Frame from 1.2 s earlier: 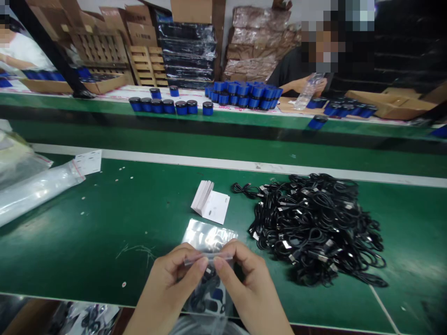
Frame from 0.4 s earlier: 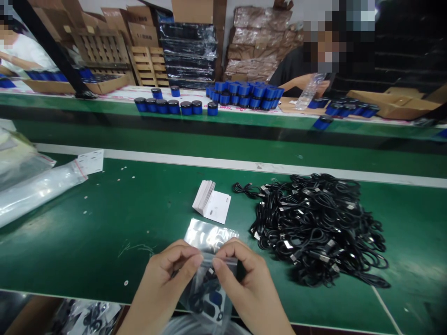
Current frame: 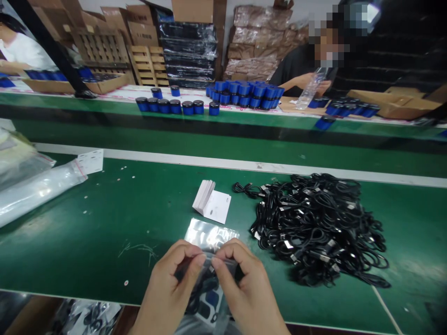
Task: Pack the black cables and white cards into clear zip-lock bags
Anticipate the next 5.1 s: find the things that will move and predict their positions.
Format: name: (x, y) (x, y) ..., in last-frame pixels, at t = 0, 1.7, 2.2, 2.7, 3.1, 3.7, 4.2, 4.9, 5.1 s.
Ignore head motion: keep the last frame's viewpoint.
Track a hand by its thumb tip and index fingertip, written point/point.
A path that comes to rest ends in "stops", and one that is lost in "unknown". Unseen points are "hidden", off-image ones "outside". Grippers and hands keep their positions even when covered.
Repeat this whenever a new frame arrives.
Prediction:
clear zip-lock bag: hidden (196, 271) (192, 270) (197, 256) (190, 264) (170, 263) (162, 264) (188, 244) (188, 244)
right hand: (217, 257)/(215, 270) (214, 281)/(211, 285) (219, 277)/(213, 289) (203, 276)/(207, 291) (202, 275)/(200, 288) (210, 273)/(193, 259) (210, 261)/(193, 251) (211, 197)/(213, 211) (208, 189)/(211, 201)

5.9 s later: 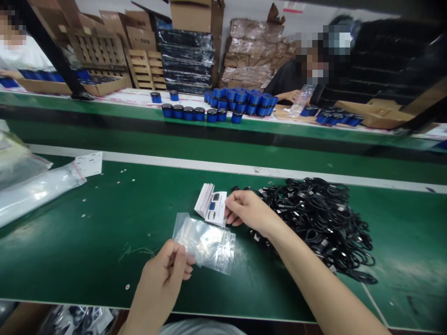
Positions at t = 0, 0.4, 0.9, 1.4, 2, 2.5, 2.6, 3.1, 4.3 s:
clear zip-lock bag: (190, 238) (176, 228) (158, 225) (169, 234) (175, 246) (183, 267) (186, 260) stops
white printed card: (217, 207) (194, 281) (183, 276) (196, 262) (193, 259) (183, 268) (182, 258) (180, 252) (184, 254)
coiled black cable: (245, 190) (245, 190) (245, 190) (245, 190) (245, 190) (245, 190) (245, 190) (243, 192) (219, 280)
left hand: (187, 245)/(188, 264) (174, 239)/(176, 258) (156, 234)/(159, 254) (182, 254)/(181, 269) (191, 267)/(194, 281) (198, 298)/(204, 313) (199, 291)/(204, 307) (200, 262)/(196, 283) (198, 280)/(205, 283)
right hand: (226, 203)/(227, 210) (211, 276)/(213, 294) (178, 297)/(183, 298) (214, 266)/(200, 273) (210, 269)/(197, 260) (204, 268)/(194, 273) (207, 272)/(199, 281) (246, 192)/(240, 191) (227, 292)/(204, 284)

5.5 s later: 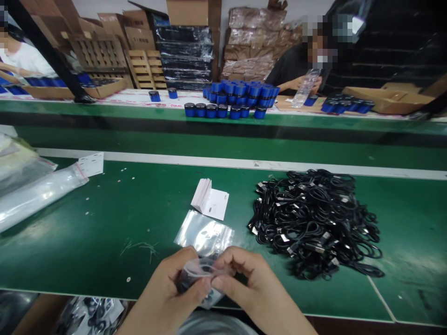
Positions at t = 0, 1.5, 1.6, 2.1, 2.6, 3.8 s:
clear zip-lock bag: (201, 280) (216, 293) (216, 295) (211, 277) (211, 282) (212, 287)
white printed card: (205, 290) (218, 302) (218, 302) (212, 292) hidden (213, 300)
coiled black cable: (198, 278) (212, 293) (212, 295) (211, 279) hidden (211, 293)
left hand: (212, 269)/(197, 285) (204, 266)/(205, 279) (204, 265)/(203, 279) (201, 253)/(210, 255) (206, 266)/(218, 271) (209, 261)/(210, 278)
right hand: (214, 278)/(217, 273) (225, 268)/(225, 282) (226, 267)/(226, 282) (216, 253)/(211, 263) (214, 271)/(209, 281) (217, 259)/(219, 275)

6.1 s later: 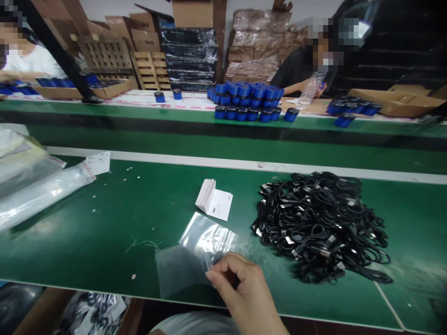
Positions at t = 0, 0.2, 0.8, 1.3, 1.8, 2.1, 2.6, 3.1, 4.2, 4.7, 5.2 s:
clear zip-lock bag: (185, 271) (198, 261) (195, 260) (183, 257) (181, 246) (186, 240) (185, 234) (166, 225) (171, 227) (183, 246) (186, 248)
white printed card: hidden hidden hidden hidden hidden (218, 202) (216, 202) (190, 270) (197, 254) (188, 248) (182, 246)
right hand: (212, 271)/(213, 285) (205, 277)/(213, 292) (210, 283)/(203, 261) (219, 278)/(200, 253) (224, 254)/(212, 239) (211, 204)/(220, 190) (217, 190)/(217, 201) (201, 268)/(201, 285) (214, 263)/(203, 268) (212, 258)/(207, 250) (221, 247)/(211, 248)

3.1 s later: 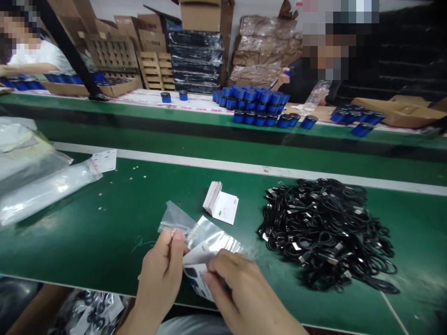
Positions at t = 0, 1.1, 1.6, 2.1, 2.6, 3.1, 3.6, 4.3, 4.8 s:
clear zip-lock bag: (175, 226) (180, 228) (192, 247) (194, 250) (194, 248) (193, 246) (198, 247) (203, 253) (209, 258)
white printed card: (199, 273) (205, 256) (197, 249) (190, 248) (189, 246) (190, 243) (194, 245) (197, 247) (202, 255)
coiled black cable: hidden hidden hidden hidden (280, 197) (227, 263) (222, 266) (212, 260) (209, 265)
left hand: (180, 232)/(183, 248) (191, 247)/(186, 269) (206, 271)/(209, 279) (208, 262)/(211, 277) (211, 256)/(210, 273) (208, 257)/(212, 265) (210, 269)/(216, 275) (209, 274)/(218, 281) (218, 283)/(223, 283)
right hand: (211, 270)/(211, 288) (224, 266)/(211, 271) (221, 261)/(216, 253) (230, 250)/(219, 251) (280, 209)/(270, 208) (226, 262)/(212, 258) (227, 272)/(215, 274) (225, 274)/(225, 289) (224, 273)/(223, 284)

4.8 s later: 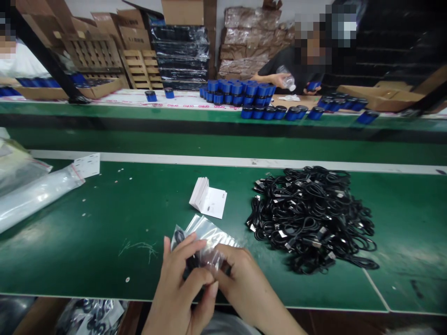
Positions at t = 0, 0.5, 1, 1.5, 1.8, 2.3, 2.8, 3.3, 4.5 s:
clear zip-lock bag: (196, 254) (197, 288) (212, 282) (208, 271) (210, 273) (212, 273) (215, 278) (215, 279) (218, 281)
white printed card: (189, 251) (198, 298) (213, 290) (208, 280) (210, 282) (214, 284) (216, 286) (217, 289) (220, 291)
coiled black cable: (195, 261) (192, 293) (210, 286) (208, 272) (210, 275) (210, 278) (213, 281) stops
left hand: (204, 277)/(208, 277) (209, 262)/(211, 271) (195, 258)/(196, 271) (200, 249)/(204, 258) (203, 255)/(208, 260) (205, 254)/(212, 255) (212, 258)/(213, 268) (211, 256)/(218, 265) (205, 261)/(207, 265)
right hand: (211, 267)/(209, 277) (212, 268)/(213, 259) (225, 256)/(230, 272) (221, 246)/(221, 261) (213, 259)/(204, 263) (220, 249)/(214, 257) (221, 255)/(219, 270) stops

